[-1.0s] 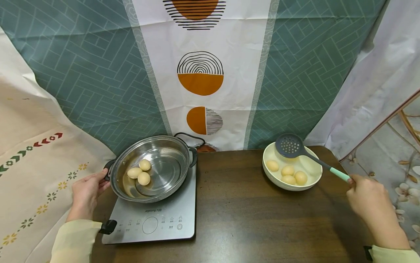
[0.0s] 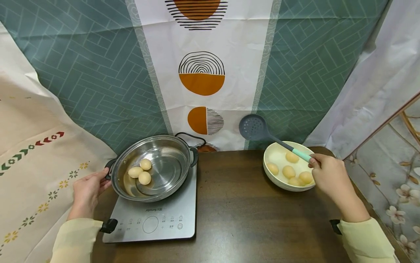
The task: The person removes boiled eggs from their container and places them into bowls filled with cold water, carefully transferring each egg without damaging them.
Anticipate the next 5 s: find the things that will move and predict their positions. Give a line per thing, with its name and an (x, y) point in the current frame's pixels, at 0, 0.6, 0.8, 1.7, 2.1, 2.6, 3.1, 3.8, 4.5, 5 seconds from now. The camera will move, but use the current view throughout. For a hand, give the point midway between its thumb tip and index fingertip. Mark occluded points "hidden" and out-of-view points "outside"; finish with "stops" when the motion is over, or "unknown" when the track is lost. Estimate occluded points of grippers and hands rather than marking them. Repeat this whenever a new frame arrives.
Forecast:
gray slotted spoon with mint handle: (266, 134) (208, 137) (193, 144) (168, 163) (162, 170) (156, 182) (157, 180) (173, 163) (200, 150) (229, 141)
pale boiled egg: (144, 178) (144, 178) (144, 178) (144, 178) (139, 186) (145, 190) (146, 189) (161, 169) (189, 153) (217, 143)
right hand: (309, 159) (249, 155) (233, 159) (204, 173) (201, 178) (198, 182) (203, 181) (219, 169) (245, 162) (276, 160)

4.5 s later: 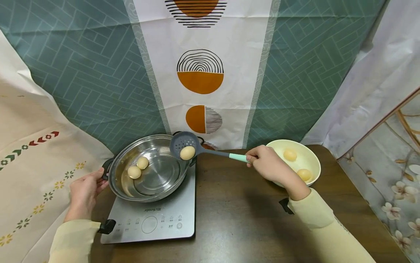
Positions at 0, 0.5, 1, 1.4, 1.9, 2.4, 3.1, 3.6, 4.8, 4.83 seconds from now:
gray slotted spoon with mint handle: (199, 149) (228, 140) (253, 135) (276, 137) (295, 146) (299, 153) (301, 157) (302, 156) (298, 145) (296, 143)
pale boiled egg: (188, 153) (216, 142) (241, 135) (262, 135) (282, 145) (286, 151) (287, 156) (282, 153) (276, 159) (276, 159)
right hand: (245, 161) (276, 159) (303, 158) (324, 162) (342, 174) (343, 180) (343, 182) (346, 182) (343, 172) (341, 172)

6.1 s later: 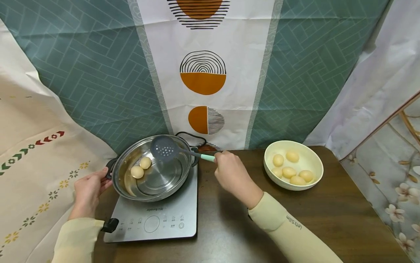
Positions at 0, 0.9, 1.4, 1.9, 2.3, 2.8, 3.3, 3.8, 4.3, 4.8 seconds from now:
gray slotted spoon with mint handle: (177, 150) (160, 167) (159, 179) (160, 175) (169, 169) (178, 161) (211, 141) (250, 133) (289, 135) (304, 152)
pale boiled egg: (137, 172) (136, 178) (148, 193) (142, 185) (152, 177) (161, 167) (195, 144) (234, 131) (273, 131) (288, 148)
right hand: (217, 164) (191, 177) (196, 188) (204, 178) (212, 175) (222, 169) (256, 157) (298, 156) (334, 163) (346, 181)

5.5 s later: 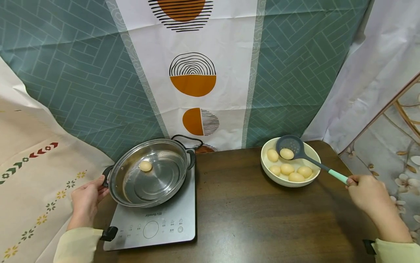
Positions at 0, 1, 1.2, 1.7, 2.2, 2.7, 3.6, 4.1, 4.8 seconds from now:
gray slotted spoon with mint handle: (303, 155) (301, 151) (300, 150) (302, 143) (277, 133) (224, 128) (167, 152) (158, 164) (153, 182)
pale boiled egg: (146, 166) (146, 166) (146, 166) (146, 166) (146, 166) (146, 166) (146, 166) (139, 175) (138, 196)
right hand: (346, 180) (345, 178) (347, 177) (347, 171) (318, 159) (266, 149) (196, 161) (187, 172) (188, 189)

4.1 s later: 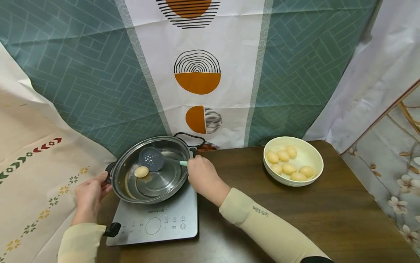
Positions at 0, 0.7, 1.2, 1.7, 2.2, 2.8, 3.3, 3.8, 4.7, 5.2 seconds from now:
gray slotted spoon with mint handle: (161, 161) (157, 179) (158, 185) (159, 180) (163, 169) (168, 165) (187, 151) (220, 136) (284, 136) (308, 150)
pale boiled egg: (142, 172) (141, 193) (140, 194) (137, 189) (141, 174) (153, 169) (176, 152) (211, 135) (274, 133) (297, 147)
right hand: (190, 169) (192, 187) (198, 188) (200, 181) (205, 175) (210, 171) (230, 162) (266, 153) (328, 163) (353, 179)

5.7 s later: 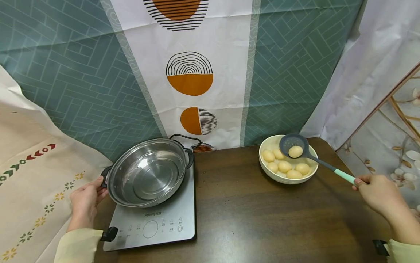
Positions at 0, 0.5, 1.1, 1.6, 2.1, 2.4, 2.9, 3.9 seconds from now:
gray slotted spoon with mint handle: (307, 154) (306, 154) (304, 153) (304, 150) (308, 145) (307, 145) (303, 144) (242, 148)
pale boiled egg: (295, 151) (294, 152) (285, 151) (284, 151) (283, 157) stops
right hand: (353, 181) (351, 180) (352, 177) (355, 177) (357, 173) (357, 174) (352, 172) (281, 172)

